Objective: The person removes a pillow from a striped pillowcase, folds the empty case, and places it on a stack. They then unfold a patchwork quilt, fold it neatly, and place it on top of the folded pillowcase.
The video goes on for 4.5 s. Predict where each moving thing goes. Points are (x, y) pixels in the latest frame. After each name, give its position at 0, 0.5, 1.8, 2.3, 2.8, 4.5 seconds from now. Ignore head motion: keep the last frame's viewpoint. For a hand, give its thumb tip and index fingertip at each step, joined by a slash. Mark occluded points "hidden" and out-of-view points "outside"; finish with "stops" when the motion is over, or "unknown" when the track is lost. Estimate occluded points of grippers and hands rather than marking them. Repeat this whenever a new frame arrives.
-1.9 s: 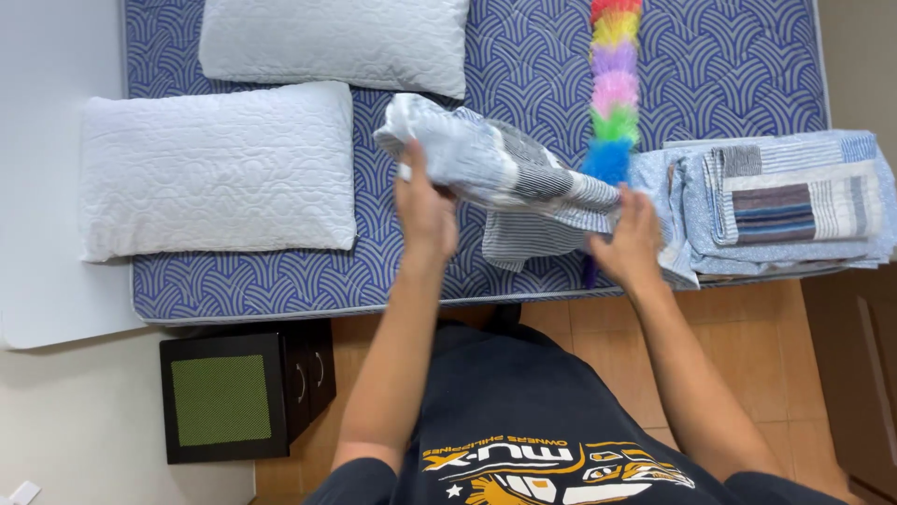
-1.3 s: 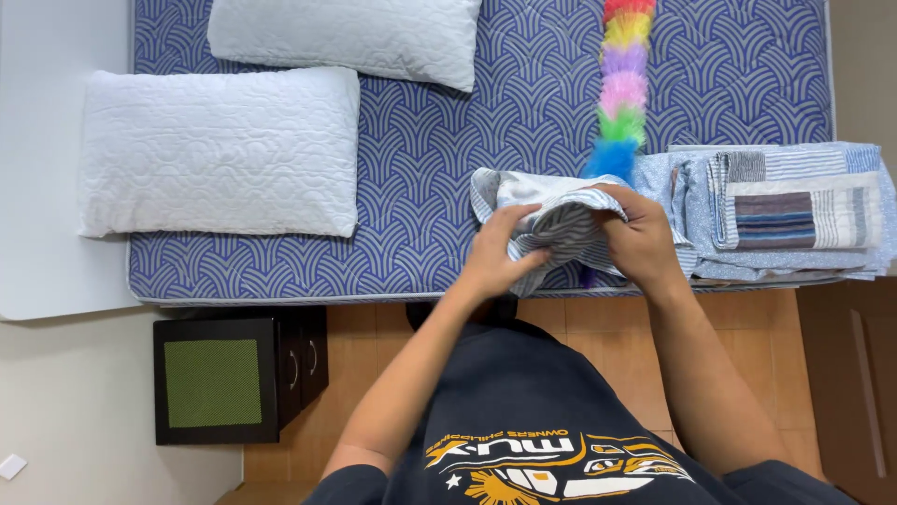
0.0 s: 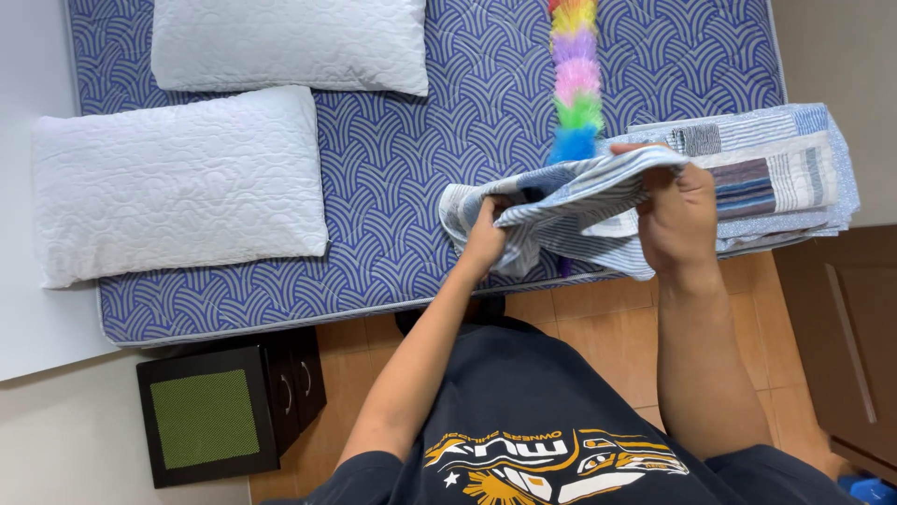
blue and white patchwork quilted pillowcase: (568, 208) (555, 211) (497, 210) (507, 222) (521, 229) (470, 177)
left hand: (518, 220)/(513, 200) (536, 215)/(526, 206) (460, 221)/(471, 183) (515, 248)/(501, 229) (474, 217)/(480, 196) (346, 279)/(351, 264)
right hand: (650, 161)/(618, 152) (600, 158)/(575, 158) (506, 214)/(500, 191) (508, 188)/(528, 184) (542, 209)/(561, 191) (602, 244)/(603, 247)

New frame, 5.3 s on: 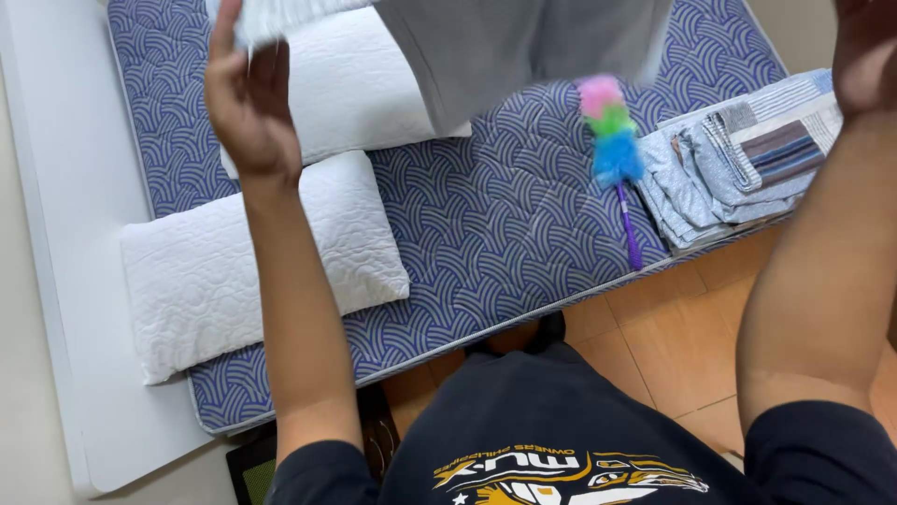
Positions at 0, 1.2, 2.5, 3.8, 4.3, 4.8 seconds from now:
blue and white patchwork quilted pillowcase: (498, 42) (508, 218) (493, 214) (483, 209) (475, 221) (469, 209)
left hand: (237, 60)/(232, 6) (464, 386)/(454, 364) (379, 255)/(381, 263) (414, 266)/(403, 275) (386, 239)/(381, 258) (380, 240)/(378, 240)
right hand: (893, 5)/outside (674, 254)/(654, 247) (614, 165)/(613, 170) (592, 196)/(599, 208) (550, 160)/(558, 178) (552, 175)/(556, 176)

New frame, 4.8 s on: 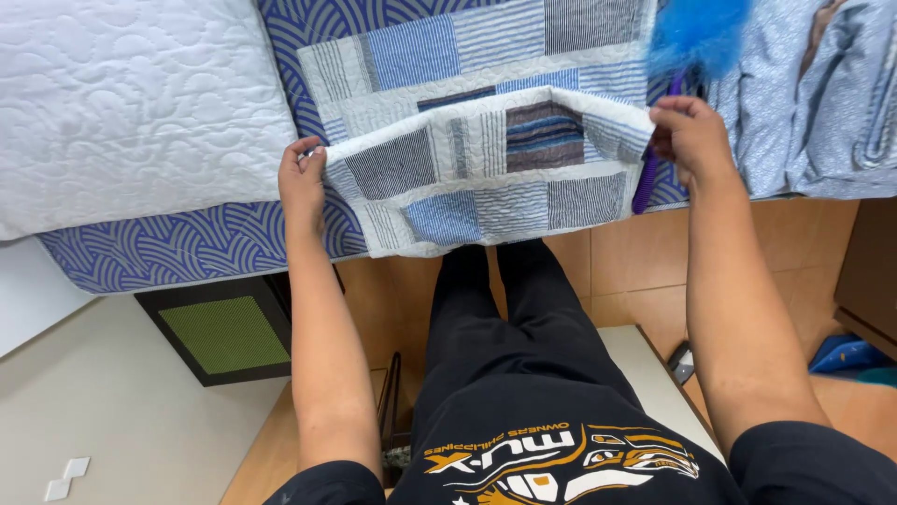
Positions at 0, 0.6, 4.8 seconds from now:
blue and white patchwork quilted pillowcase: (488, 133) (508, 183) (495, 130)
left hand: (325, 154)/(322, 145) (313, 189)/(311, 173) (425, 57)/(405, 27)
right hand: (653, 110)/(658, 107) (742, 126)/(752, 99) unknown

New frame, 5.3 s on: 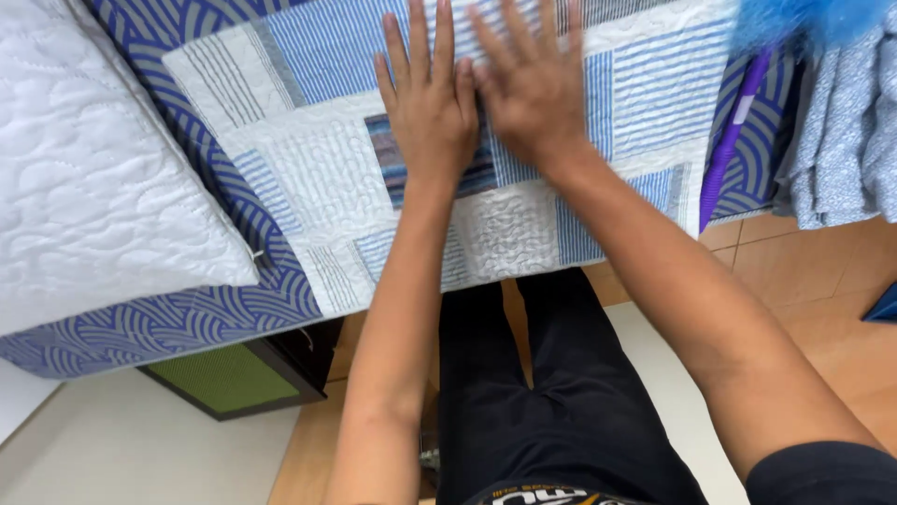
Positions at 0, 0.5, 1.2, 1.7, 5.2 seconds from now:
blue and white patchwork quilted pillowcase: (474, 161) (476, 144) (470, 128) (486, 128) outside
left hand: (458, 61)/(420, 8) (395, 88)/(352, 50) (406, 148)/(353, 118) (353, 221)/(318, 199) unknown

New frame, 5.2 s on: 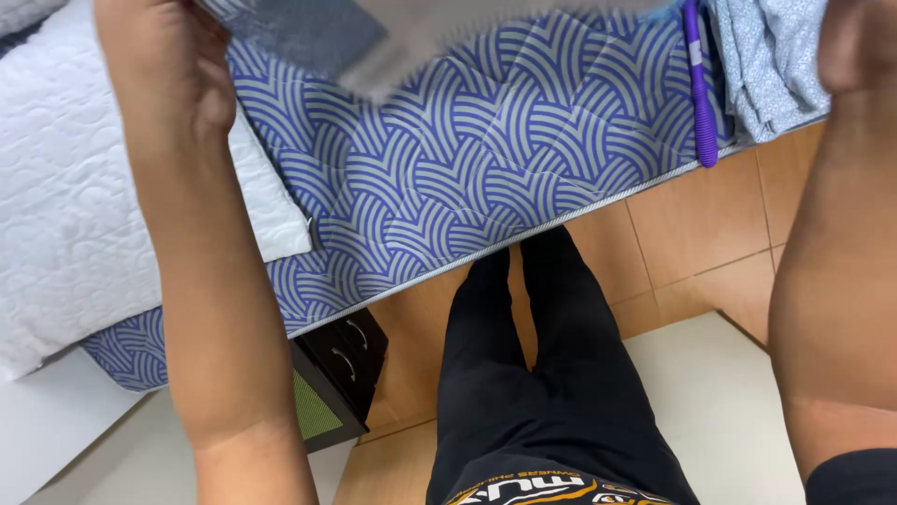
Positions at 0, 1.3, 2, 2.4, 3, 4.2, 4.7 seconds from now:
blue and white patchwork quilted pillowcase: (406, 31) (461, 181) (462, 176) (465, 166) (465, 172) (483, 133) (482, 122)
right hand: (791, 16)/(766, 13) (547, 76)/(554, 66) (500, 107)/(501, 72) (481, 166)/(479, 128) (560, 149)/(556, 114) (550, 169)/(546, 151) (581, 153)/(576, 141)

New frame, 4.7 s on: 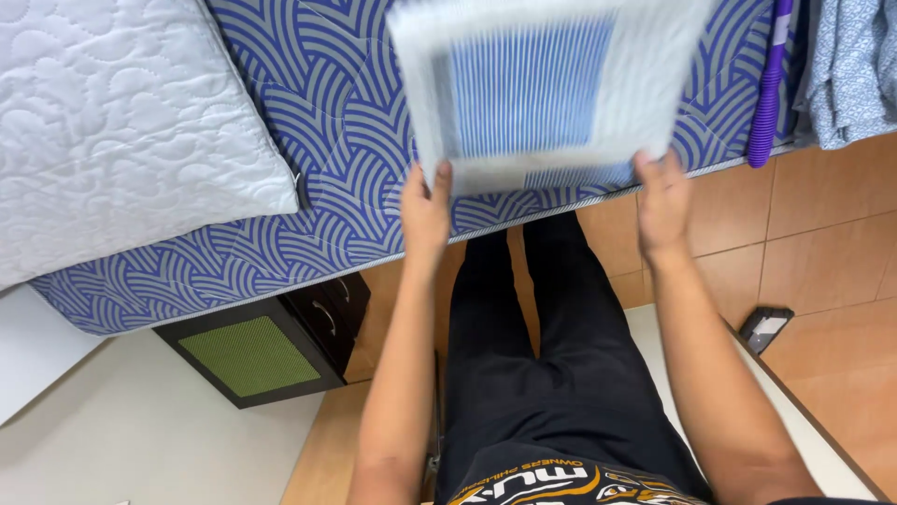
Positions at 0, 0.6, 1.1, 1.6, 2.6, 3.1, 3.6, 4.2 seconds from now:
blue and white patchwork quilted pillowcase: (540, 91) (530, 145) (521, 144) (515, 152) (522, 150) (564, 242) (830, 431) outside
left hand: (445, 163)/(448, 159) (470, 117)/(419, 70) (458, 92)/(443, 95) (504, 78)/(485, 82) (506, 107)/(451, 95) (479, 275)/(478, 231) (683, 425)/(672, 308) outside
right hand: (650, 154)/(644, 134) (583, 103)/(629, 56) (593, 74)/(604, 79) (551, 80)/(566, 85) (547, 85)/(583, 72) (637, 257)/(643, 220) outside outside

